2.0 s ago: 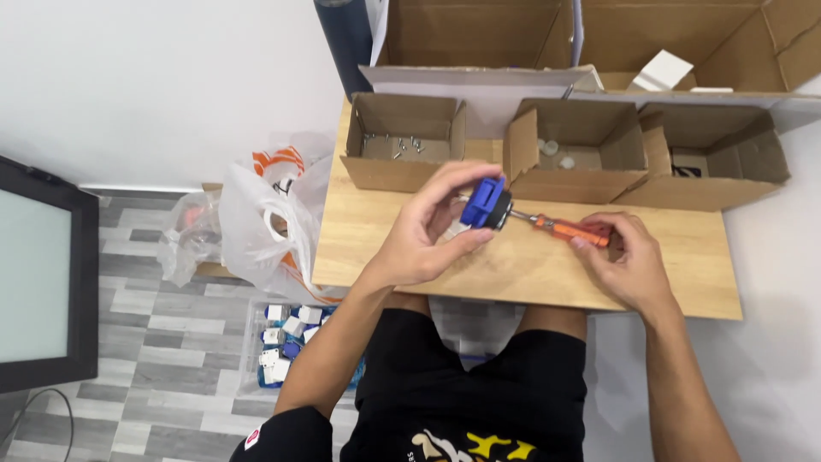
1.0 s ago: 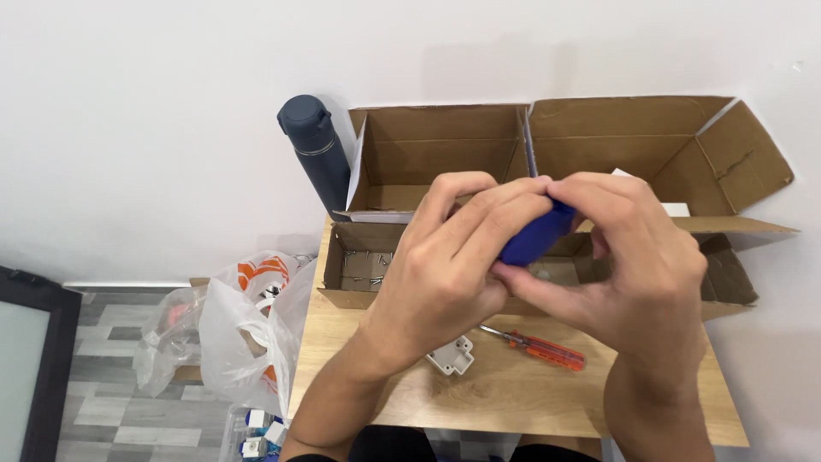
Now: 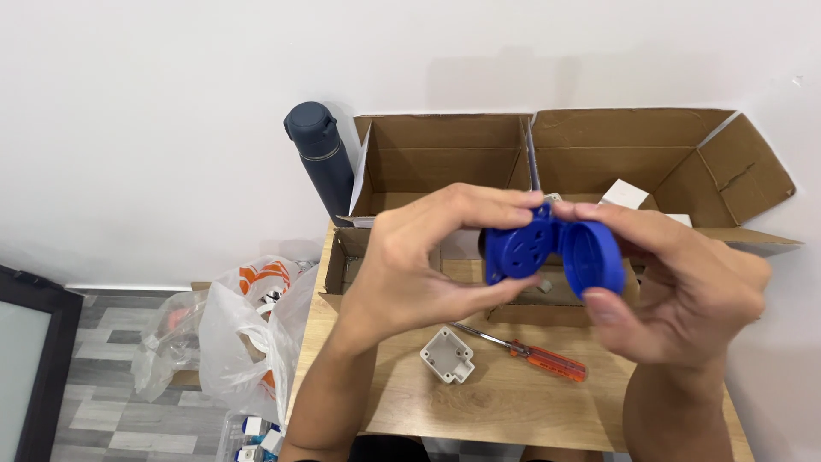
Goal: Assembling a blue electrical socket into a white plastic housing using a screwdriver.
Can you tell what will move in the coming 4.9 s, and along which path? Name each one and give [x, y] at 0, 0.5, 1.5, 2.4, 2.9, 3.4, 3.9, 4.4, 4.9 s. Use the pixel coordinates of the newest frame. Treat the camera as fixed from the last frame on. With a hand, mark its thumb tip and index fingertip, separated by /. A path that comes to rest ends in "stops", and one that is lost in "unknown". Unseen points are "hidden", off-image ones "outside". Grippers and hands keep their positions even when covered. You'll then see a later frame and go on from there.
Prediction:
blue socket with flip lid: [529, 246] [513, 262] [552, 221] [546, 236] [558, 250] [561, 256] [558, 255] [555, 254] [548, 247]
left hand: [542, 283]/[527, 219] [524, 310]/[495, 241] [575, 257]/[548, 198] [533, 277]/[574, 189] [554, 290]/[582, 210] [559, 290]/[586, 220] [555, 288]/[584, 216] [553, 290]/[579, 209] [530, 287]/[572, 201]
right hand: [586, 283]/[591, 209] [655, 296]/[596, 223] [586, 218]/[590, 170] [579, 272]/[577, 228] [626, 276]/[617, 219] [617, 297]/[604, 238] [612, 290]/[597, 238] [606, 285]/[593, 237] [580, 288]/[579, 242]

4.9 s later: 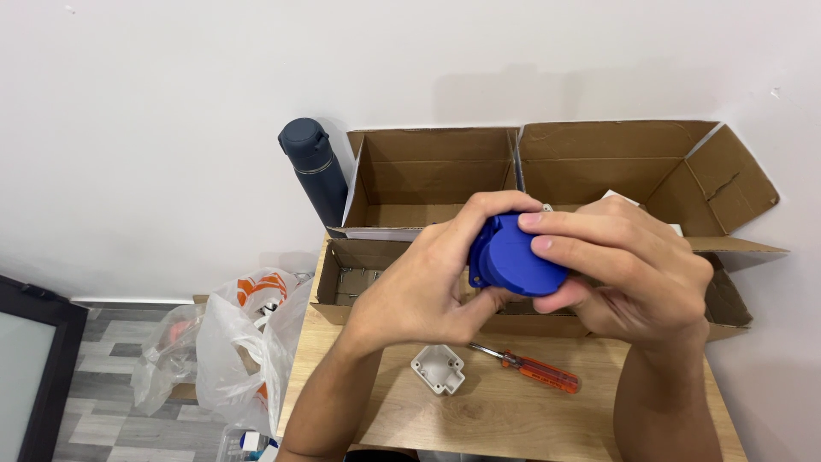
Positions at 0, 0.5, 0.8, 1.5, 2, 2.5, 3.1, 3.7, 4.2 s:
blue socket with flip lid: [516, 254] [500, 250] [438, 179] [435, 185] [443, 220] hidden hidden hidden hidden
white plastic housing: [439, 370] [439, 370] [439, 370] [425, 371] [438, 346] [510, 239] [527, 253] [527, 261] [520, 244]
left hand: [500, 293]/[535, 209] [486, 289]/[521, 198] [470, 209]/[448, 135] [457, 216]/[440, 152] [460, 191]/[447, 152] [465, 243]/[509, 221] [486, 284]/[519, 231] [493, 305]/[499, 191] [502, 307]/[495, 205]
right hand: [542, 293]/[542, 248] [511, 294]/[528, 247] [485, 286]/[490, 242] [429, 409]/[423, 355] [448, 372]/[412, 338] [511, 294]/[546, 200] [561, 303]/[550, 161] [522, 301]/[560, 227] [550, 321]/[556, 169]

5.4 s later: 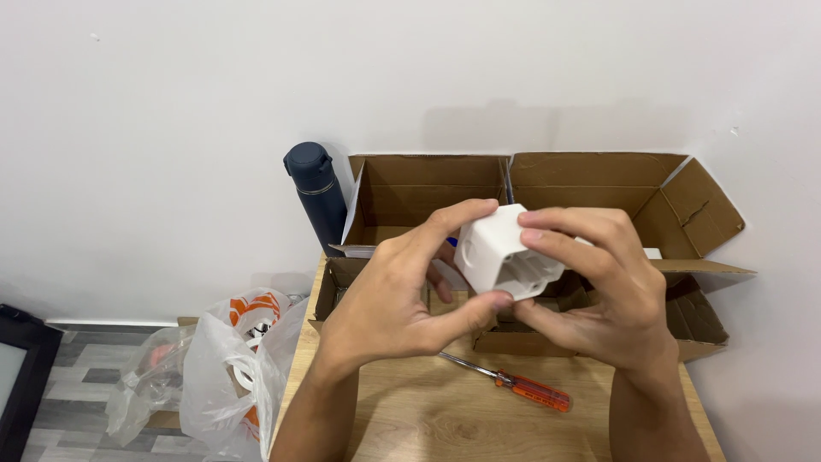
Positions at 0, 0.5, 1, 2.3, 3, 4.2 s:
white plastic housing: [508, 253] [518, 253] [516, 244] [523, 274] [526, 266] [568, 222]
left hand: [502, 302]/[492, 209] [468, 280]/[501, 224] [508, 321]/[485, 194] [502, 301]/[499, 215] [510, 326]/[499, 211] [507, 283]/[517, 237]
right hand: [501, 280]/[532, 239] [532, 291]/[552, 194] [520, 268]/[552, 225] [520, 303]/[556, 247] [513, 318]/[567, 210] [584, 218]/[587, 173]

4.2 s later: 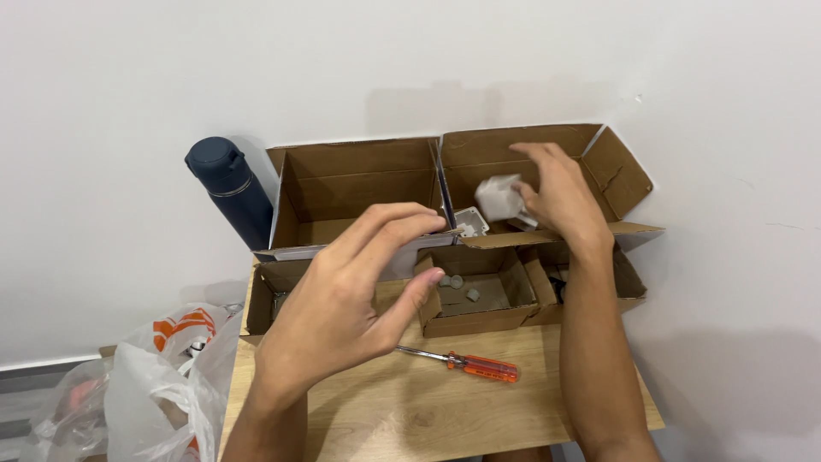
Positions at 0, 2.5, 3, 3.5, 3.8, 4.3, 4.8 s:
left hand: [436, 272]/[441, 222] outside outside outside outside outside outside/[321, 449]
right hand: [515, 193]/[514, 148] [384, 436]/[344, 386] unknown

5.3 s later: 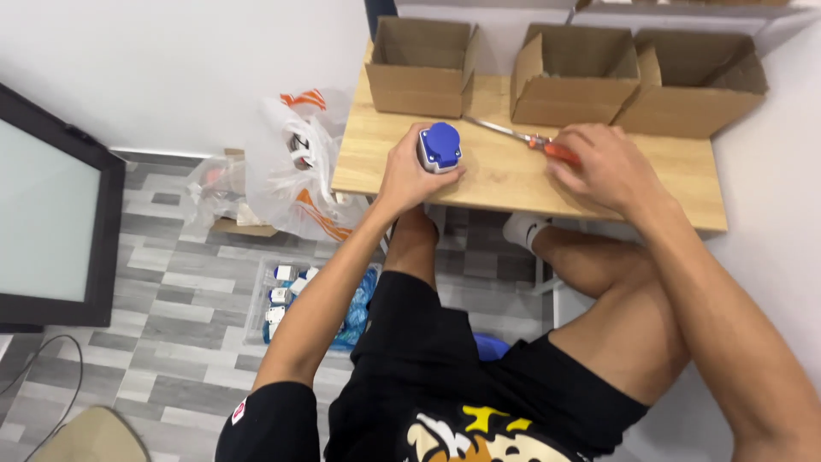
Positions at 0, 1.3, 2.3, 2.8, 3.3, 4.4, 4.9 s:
orange-handled screwdriver: [546, 146] [633, 10] [602, 53] [595, 62] [560, 66] [549, 61] [555, 71]
blue socket in white housing: [439, 148] [493, 140] [511, 121] [508, 120] [507, 120] [501, 127] [499, 126]
left hand: [462, 173]/[440, 128] [492, 168]/[513, 121] [519, 149]/[540, 109] [516, 154]/[538, 120] [515, 152]/[533, 120] [507, 152]/[531, 121] [506, 152]/[529, 120]
right hand: [556, 167]/[558, 145] outside [632, 45]/outside [615, 66]/outside [542, 45]/[581, 0] [577, 28]/[554, 38] [539, 45]/[582, 26]

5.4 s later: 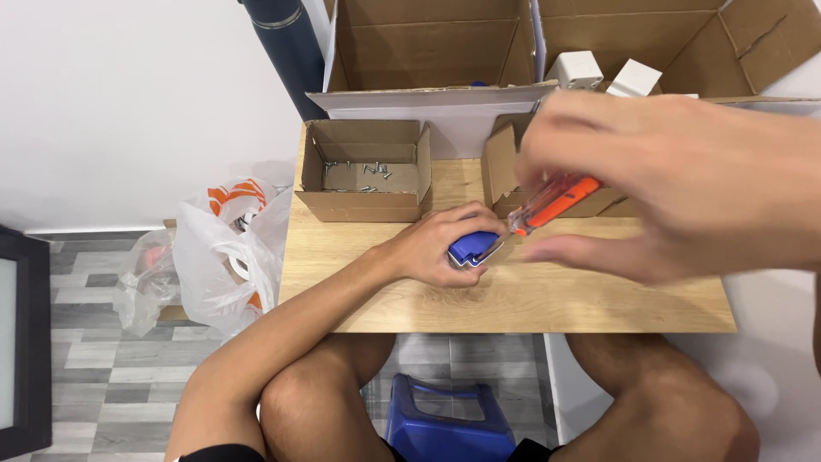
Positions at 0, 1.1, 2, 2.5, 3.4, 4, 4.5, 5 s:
orange-handled screwdriver: [532, 214] [538, 200] [522, 211] [539, 206] [551, 204] [554, 200] [627, 193] [653, 158]
left hand: [482, 272]/[502, 234] [483, 270]/[506, 231] [485, 270]/[507, 229] [488, 272]/[507, 231] [486, 269]/[509, 230] [486, 269]/[510, 231] [490, 268]/[511, 231] [462, 218]/[458, 187]
right hand: [533, 239]/[546, 203] [530, 203]/[567, 173] [560, 199]/[546, 210] [518, 185]/[580, 163] [544, 209]/[563, 188] [535, 220]/[588, 170] [679, 141]/[636, 148] [691, 170]/[691, 130]

